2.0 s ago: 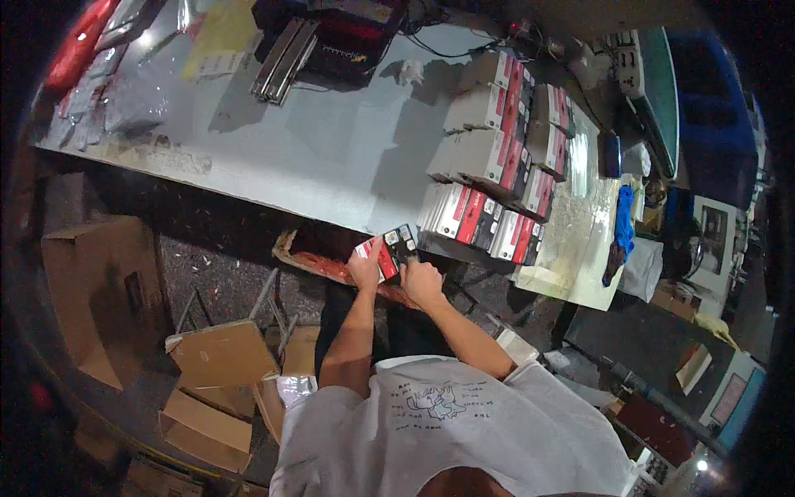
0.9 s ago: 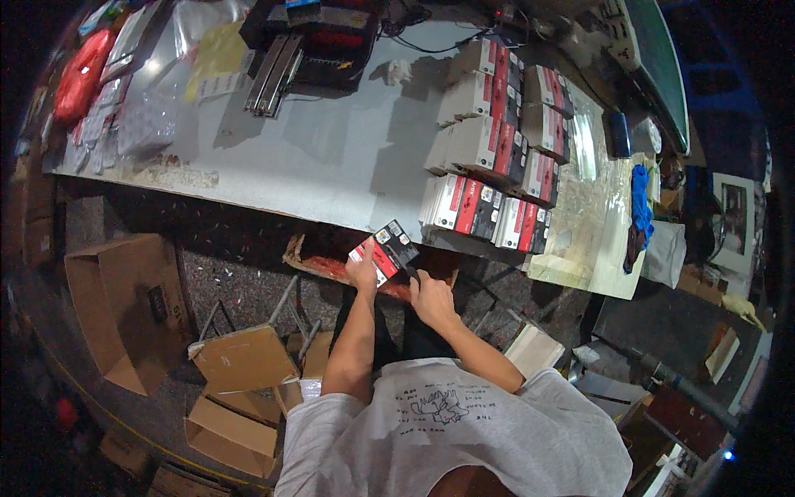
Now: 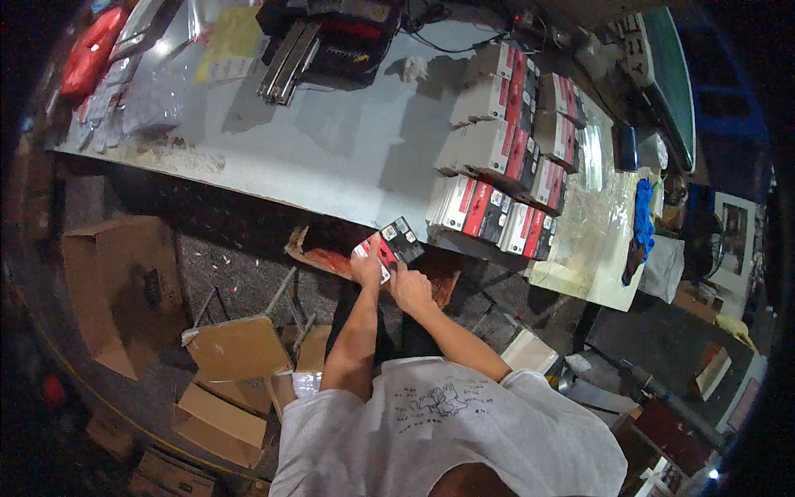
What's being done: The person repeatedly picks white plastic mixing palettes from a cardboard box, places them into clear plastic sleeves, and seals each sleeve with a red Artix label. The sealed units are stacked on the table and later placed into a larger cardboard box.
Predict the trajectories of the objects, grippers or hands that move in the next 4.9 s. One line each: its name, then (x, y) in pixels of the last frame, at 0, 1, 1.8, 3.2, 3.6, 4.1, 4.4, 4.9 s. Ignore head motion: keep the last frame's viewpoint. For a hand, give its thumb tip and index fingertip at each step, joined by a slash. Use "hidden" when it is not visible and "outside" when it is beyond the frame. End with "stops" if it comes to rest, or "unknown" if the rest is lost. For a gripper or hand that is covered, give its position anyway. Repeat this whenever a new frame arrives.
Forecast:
small bundle of red, black and white header cards: (389, 250) (425, 305) (456, 312) (507, 218) (489, 208) (487, 210) (487, 210) hidden
black-handled metal tool: (394, 256) (430, 258) (507, 280) (572, 266) (552, 277) (448, 326) (360, 312) (448, 108)
left hand: (375, 236)/(373, 243) (405, 272)/(413, 266) (442, 300)/(423, 291) (489, 222)/(441, 193) (480, 212)/(424, 185) (333, 273)/(305, 269) (283, 387)/(277, 390) (267, 374)/(268, 376)
right hand: (395, 274)/(404, 275) (420, 285)/(405, 282) (480, 275)/(471, 270) (553, 270)/(541, 270) (534, 279)/(524, 282) (453, 339)/(456, 323) (374, 323)/(379, 306) (442, 116)/(452, 112)

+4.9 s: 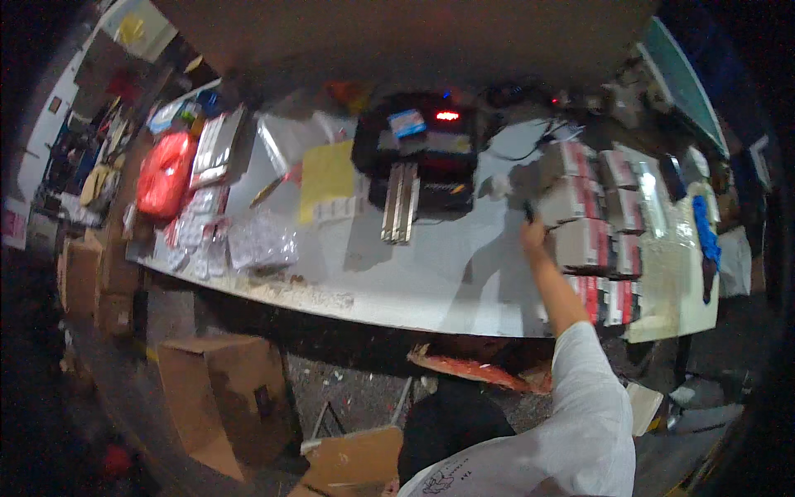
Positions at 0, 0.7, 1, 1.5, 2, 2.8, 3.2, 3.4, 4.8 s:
black-handled metal tool: (528, 209) (528, 189) (528, 177) (527, 159) stops
metal stool with cardboard seat: (353, 460) (376, 451) (349, 452) hidden hidden hidden hidden hidden (321, 369)
large open cardboard box: (226, 401) (226, 401) (226, 401) (226, 401) (226, 401) (226, 401) (226, 401) (226, 401) (245, 375)
left hand: (393, 474)/(393, 476) (313, 442)/(303, 443) (303, 436)/(297, 438) (281, 368)/(273, 366) (287, 356)/(278, 352) (330, 361)/(320, 355) (333, 343)/(324, 342) (330, 333)/(322, 330) (290, 367)/(288, 365)
right hand: (524, 217)/(531, 209) (443, 413)/(451, 411) (411, 421)/(418, 420) (405, 373)/(413, 374) (397, 373)/(404, 376) (438, 376)/(447, 379) (462, 357)/(471, 358) (465, 350)/(475, 351) (429, 323)/(439, 322)

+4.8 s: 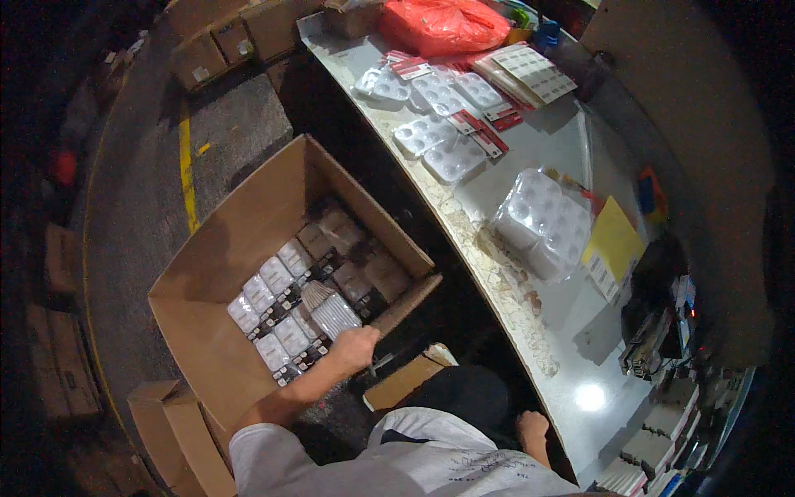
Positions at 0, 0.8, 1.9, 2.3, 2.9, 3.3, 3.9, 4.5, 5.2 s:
tall stack of red Artix header cards: (621, 478) (621, 478) (621, 478) (621, 478) (621, 478) (621, 478) (623, 478) (619, 465) (624, 452)
large open cardboard box: (288, 286) (507, 318) stops
stack of sleeved white palettes: (528, 209) (528, 209) (598, 399) (591, 407) (598, 409) stops
stack of sleeved white palettes: (558, 241) (558, 241) (600, 426) stops
crumpled white rag: (657, 374) (657, 374) (657, 374) (657, 374) (658, 375) (650, 358) (656, 373) stops
left hand: (371, 345)/(371, 340) (452, 306)/(447, 285) (575, 397)/(569, 379) (572, 397)/(567, 379) (561, 313)/(555, 321) (530, 309)/(521, 298) (563, 335)/(556, 333) (562, 341)/(558, 338) (594, 371)/(590, 363)
right hand: (520, 417)/(524, 421) (520, 399)/(511, 391) (576, 424)/(587, 416) (581, 416)/(590, 411) (653, 379)/(661, 376) (643, 353)/(652, 353) (629, 473)/(635, 479) (624, 460)/(635, 472) (640, 457)/(646, 459)

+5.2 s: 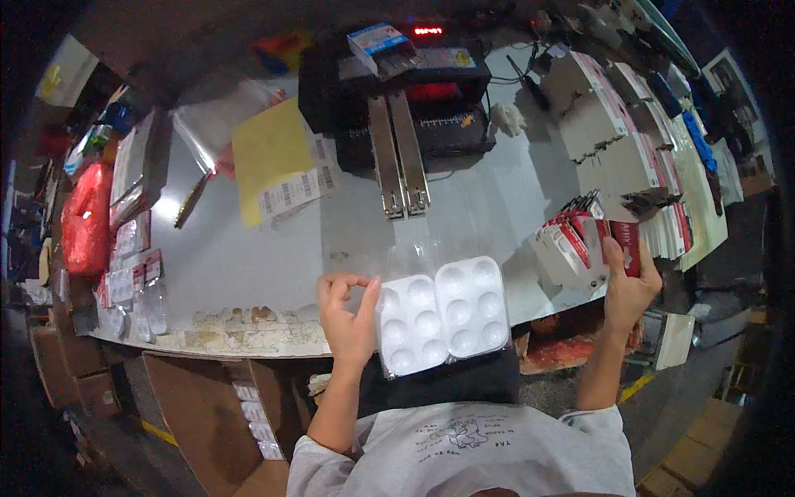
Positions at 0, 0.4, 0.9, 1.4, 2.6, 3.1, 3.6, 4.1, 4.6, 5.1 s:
red Artix header card: (624, 247) (440, 246) (433, 250) (402, 243) (392, 205) (396, 201) (298, 224) (244, 231) stops
white palette in clear sleeve: hidden (429, 326) (424, 324) (411, 321) (406, 283) (411, 285) (318, 298) (261, 281) stops
white palette in clear sleeve: hidden hidden hidden hidden (527, 253) (527, 253) (527, 253) (524, 287) (583, 301) (503, 243)
left hand: (376, 282)/(363, 282) (403, 279)/(412, 284) (403, 280)/(408, 290) (370, 275)/(383, 278) (365, 236)/(366, 250) (368, 236)/(369, 253) (277, 254)/(282, 258) (346, 298)/(325, 279) (287, 317)/(283, 308) (288, 296)/(276, 288)
right hand: (602, 238)/(619, 222) (432, 243)/(443, 244) (425, 256)/(436, 250) (454, 268)/(450, 277) (439, 223)/(433, 230) (444, 226)/(438, 232) (527, 241)/(527, 233) (512, 309)/(551, 274) (583, 307)/(628, 285) (571, 252)/(607, 223)

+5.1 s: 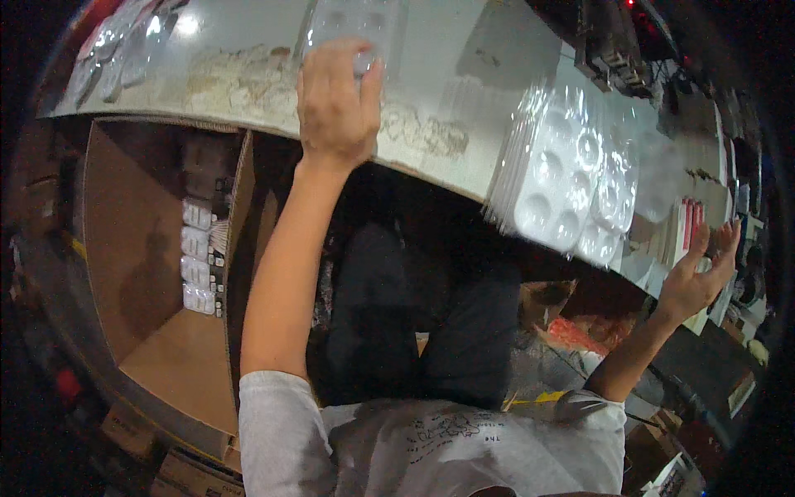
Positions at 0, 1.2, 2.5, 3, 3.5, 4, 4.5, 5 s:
white palette in clear sleeve: (656, 178) hidden (629, 168) stops
white palette in clear sleeve: hidden hidden hidden hidden (513, 279) (584, 328) (629, 197) (570, 230)
left hand: (376, 68)/(368, 47) (410, 112)/(405, 83) (351, 162)/(335, 157) (368, 146)/(353, 147) (308, 202)/(298, 203) (560, 293)/(597, 221) (567, 207)/(544, 195) (520, 154)/(517, 140)
right hand: (700, 229)/(728, 229) (403, 241)/(412, 238) (496, 249)/(490, 250) (520, 245)/(514, 245) (520, 268)/(509, 262) (575, 305)/(577, 276) (641, 230)/(634, 209) (673, 229)/(672, 222)

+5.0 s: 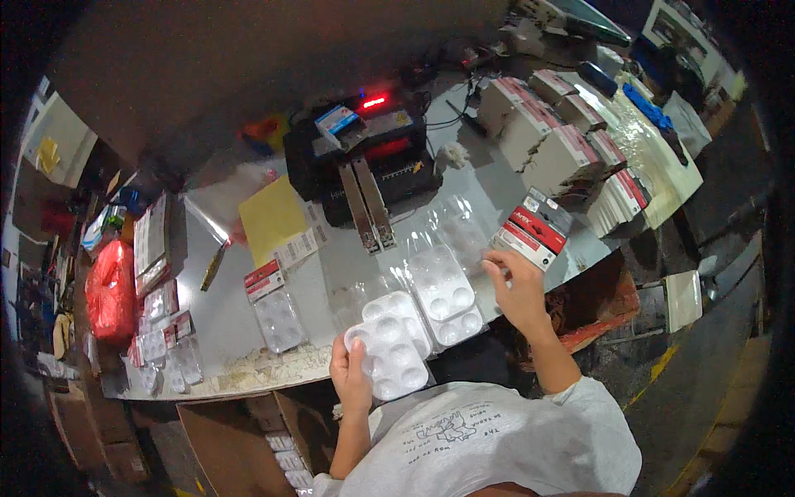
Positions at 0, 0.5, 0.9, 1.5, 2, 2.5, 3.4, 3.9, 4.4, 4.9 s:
white palette in clear sleeve: (386, 357) (405, 334) (411, 331) (407, 328) (395, 325) (399, 318) (325, 331) (313, 323) stops
red Artix header card: hidden hidden (548, 217) (407, 269) (384, 271) (381, 265) (305, 279) (297, 281) stops
white palette in clear sleeve: (441, 282) (441, 282) (441, 282) (441, 282) (441, 282) (441, 282) (426, 256) (414, 237) stops
red Artix header card: hidden hidden hidden hidden hidden hidden hidden (550, 215) (400, 272) (404, 281)
left hand: (355, 342)/(359, 331) (369, 305)/(375, 309) (379, 295)/(389, 293) (390, 300)/(394, 303) (364, 299)/(371, 302) (363, 290)/(367, 301) (295, 297)/(289, 304) (359, 305)/(358, 307) (387, 301)/(394, 302) (387, 300)/(390, 305)
right hand: (490, 263)/(490, 256) (523, 249)/(549, 195) (529, 230)/(542, 199) (401, 275)/(409, 265) (421, 272)/(428, 275) (419, 268)/(420, 279) (519, 224)/(539, 181) (528, 228)/(546, 196) (385, 272)/(407, 259) (397, 280)/(418, 265)

